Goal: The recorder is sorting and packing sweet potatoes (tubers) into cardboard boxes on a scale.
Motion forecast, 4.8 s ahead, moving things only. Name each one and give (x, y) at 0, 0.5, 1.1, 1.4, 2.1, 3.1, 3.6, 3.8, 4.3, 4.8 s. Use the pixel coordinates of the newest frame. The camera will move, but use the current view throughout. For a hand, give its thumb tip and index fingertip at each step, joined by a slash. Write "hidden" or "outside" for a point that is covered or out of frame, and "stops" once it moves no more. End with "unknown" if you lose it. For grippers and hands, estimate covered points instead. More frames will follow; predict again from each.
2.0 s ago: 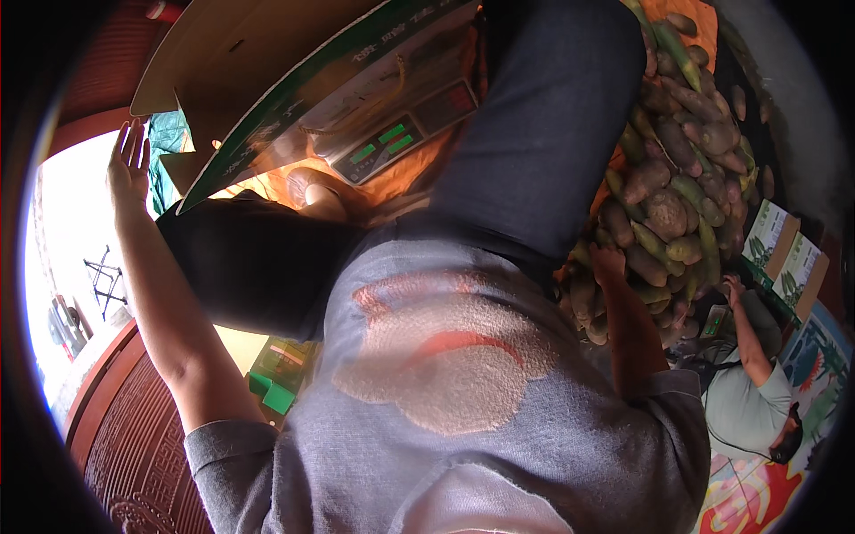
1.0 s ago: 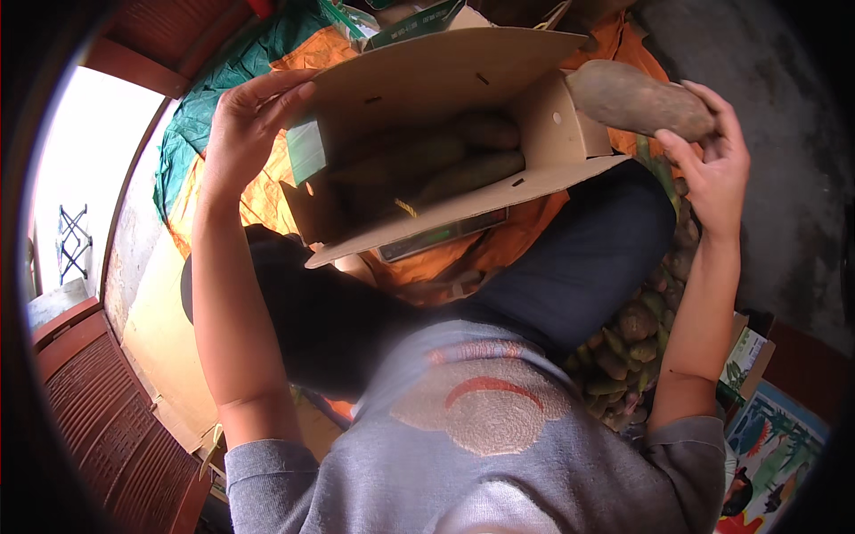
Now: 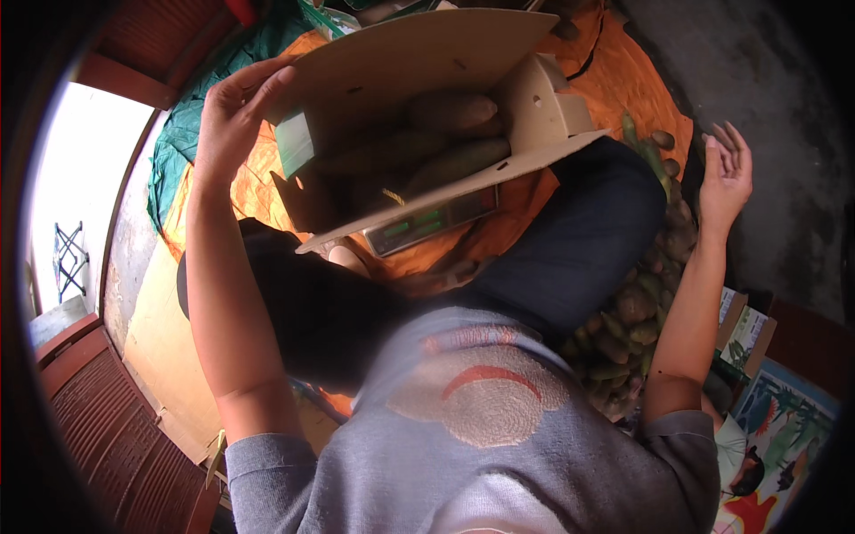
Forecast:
green printed cardboard box: (427, 131) (413, 145) (413, 145) (418, 106) (337, 103) (185, 408) stops
left hand: (287, 71)/(293, 59) (206, 64)/(226, 51) (275, 27)/(279, 3) (328, 53)/(331, 31) (239, 70)/(228, 70) (140, 409)/(139, 409) (100, 355)/(79, 328) (82, 240)/(67, 209) (211, 70)/(202, 42) (239, 62)/(232, 27)
right hand: (711, 138)/(724, 124) (616, 279)/(624, 267) (680, 188)/(692, 169) (592, 158)/(587, 123) (495, 89)/(477, 89) (209, 401)/(213, 398) (310, 37)/(299, 13) (587, 17)/outside (536, 40)/(540, 18) (494, 33)/(499, 25)

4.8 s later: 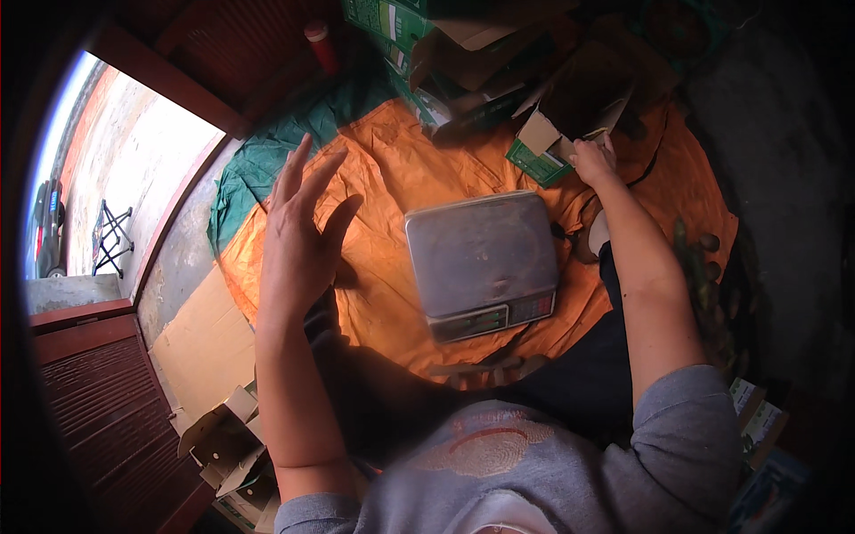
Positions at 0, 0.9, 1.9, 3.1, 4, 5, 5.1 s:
cardboard box with yellow rope handles: (574, 113) (519, 239) (461, 241) (448, 241) (492, 250) (502, 263) (503, 263)
long green tuber: hidden hidden hidden hidden (761, 292) (598, 279) (583, 278)
left hand: (352, 199)/(342, 152) (429, 257)/(399, 205) (371, 248)/(375, 206) (225, 262)/(216, 242) (405, 231)/(407, 212) (392, 244)/(413, 221) (392, 245)/(413, 221)
right hand: (574, 154)/(579, 145) (430, 330)/(426, 321) (649, 395)/(654, 387) (579, 414)/(589, 402) (773, 318)/(789, 302) (511, 293)/(488, 275) (511, 293)/(491, 276)

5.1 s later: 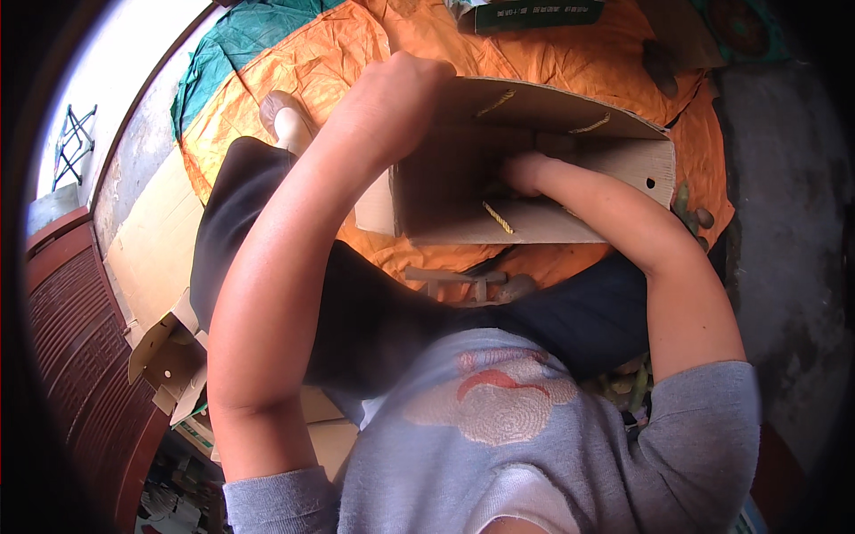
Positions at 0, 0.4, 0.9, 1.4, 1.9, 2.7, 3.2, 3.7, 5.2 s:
long green tuber: (600, 202) (536, 182) stops
large round sweet potato: (634, 362) (634, 362) (634, 362) (627, 355) (624, 351) (685, 349) (730, 244) (489, 166) (456, 149)
left hand: (411, 93)/(444, 71) (424, 90)/(437, 67) (354, 38)/(360, 17) (260, 51)/(258, 35) (210, 119)/(207, 104) (345, 29)/(351, 5) (428, 82)/(433, 52) (415, 95)/(425, 74) (320, 39)/(321, 21)
right hand: (519, 198)/(497, 175) (555, 168)/(545, 129) (694, 318)/(701, 308) (633, 356)/(648, 350) (613, 360)/(639, 339) (674, 338)/(695, 349) (733, 288)/(777, 220) (507, 194)/(484, 124) (658, 349)/(667, 341)

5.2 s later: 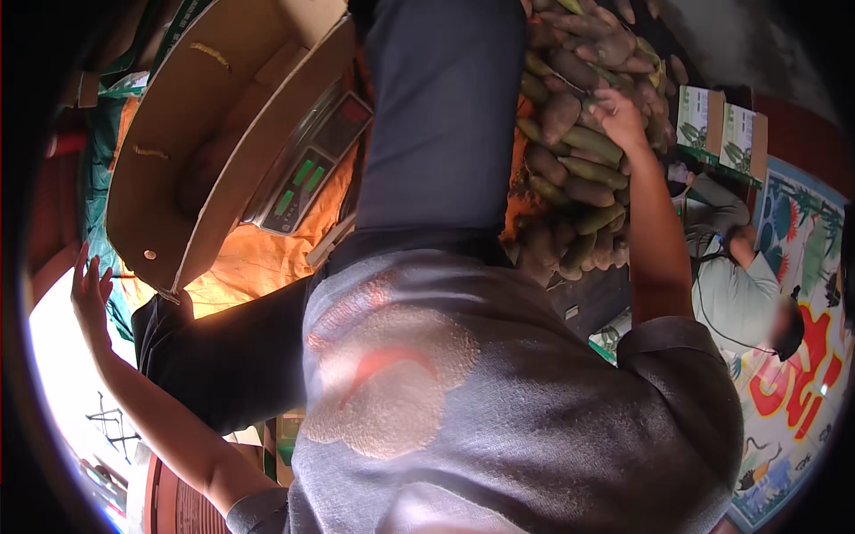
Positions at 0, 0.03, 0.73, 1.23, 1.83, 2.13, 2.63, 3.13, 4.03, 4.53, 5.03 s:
cardboard box with yellow rope handles: (230, 140) (230, 140) (230, 140) (230, 140) (230, 140) (216, 138) (210, 140) (203, 142) (218, 147) stops
dark brown sweet potato: hidden hidden hidden (564, 168) outside (244, 33) (270, 98) (256, 104) (263, 90) stops
left hand: (88, 258)/(85, 245) (88, 258)/(86, 247) (110, 319)/(107, 310) (94, 300)/(92, 287) (107, 210)/(102, 188) (118, 209)/(114, 190) (115, 225)/(111, 202) (114, 223)/(109, 200) (105, 232)/(94, 207) (92, 286)/(83, 270) (100, 289)/(88, 270)
right hand: (591, 103)/(596, 88) (590, 119)/(595, 105) (587, 195)/(584, 171) (559, 182)/(573, 159) outside (197, 86)/(135, 67) (259, 105)/(236, 100) (234, 111)/(216, 102) (556, 78)/(551, 72) (527, 240)/(535, 204) (533, 253)/(539, 221)

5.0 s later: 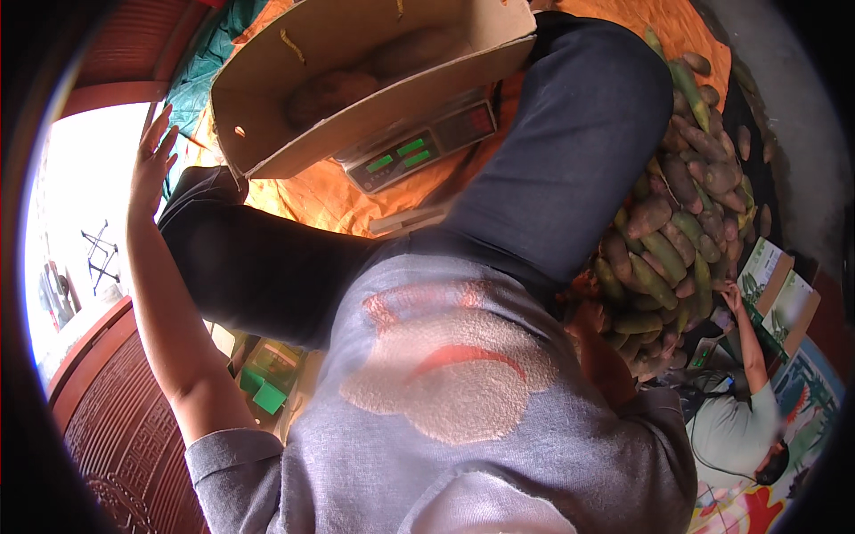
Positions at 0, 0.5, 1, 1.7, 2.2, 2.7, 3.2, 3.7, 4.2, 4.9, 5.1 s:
cardboard box with yellow rope handles: (367, 80) (367, 80) (367, 80) (340, 67) (352, 84) (352, 84) (352, 84) (352, 84) (352, 84) (348, 67) (355, 65)
long grey-brown sweet potato: hidden (613, 261) (694, 9) (369, 100) (349, 116) stops
plump pinkish sweet potato: hidden hidden hidden hidden hidden hidden hidden hidden (648, 217) (437, 19) (432, 45)
left hand: (172, 129)/(170, 106) (181, 75)/(182, 50) (223, 67)/(227, 39) (230, 70)/(235, 54) (235, 75)/(241, 49) (184, 85)/(185, 63) (141, 143)/(145, 124) (161, 151)/(160, 135) (166, 92)/(168, 72) (235, 73)/(242, 47) (239, 73)/(246, 48)
right hand: (568, 326)/(588, 301) (594, 275)/(620, 255) unknown

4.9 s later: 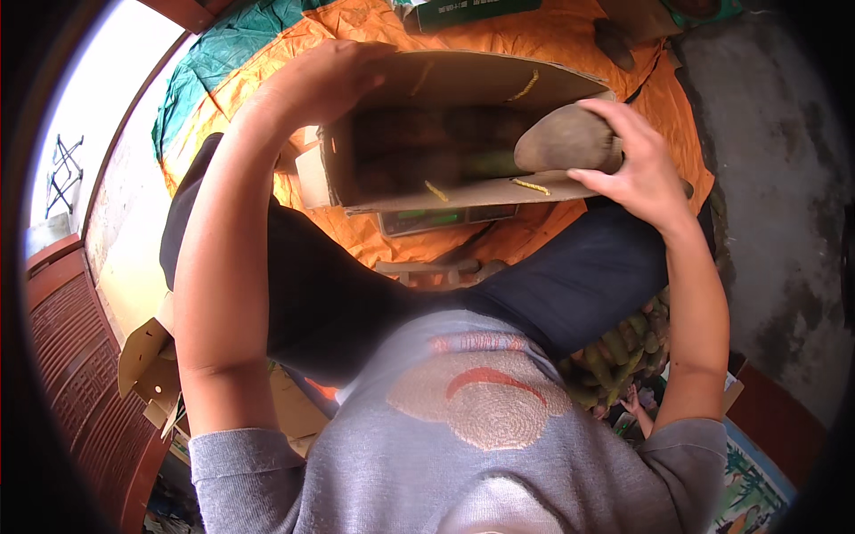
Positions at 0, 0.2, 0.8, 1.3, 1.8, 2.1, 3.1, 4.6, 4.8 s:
plump pinkish sweet potato: (566, 140) (522, 137) (511, 142) stops
tapered tan sweet potato: hidden hidden hidden hidden hidden hidden hidden (695, 241) (729, 177)
left hand: (376, 76)/(390, 48) (373, 76)/(387, 50) (373, 77)/(393, 48) (342, 62)/(357, 34) (294, 17)/(305, 19) (268, 30)/(275, 15) (257, 29)/(268, 14) (346, 2)/outside (377, 33)/(385, 22)
right hand: (587, 166)/(590, 105) (534, 150)/(505, 115) (720, 205)/(734, 189) (558, 308)/(566, 296) (538, 304)/(541, 297) (552, 296)/(549, 291) (553, 305)/(573, 305) (693, 262)/(682, 253) (732, 221)/(723, 204)

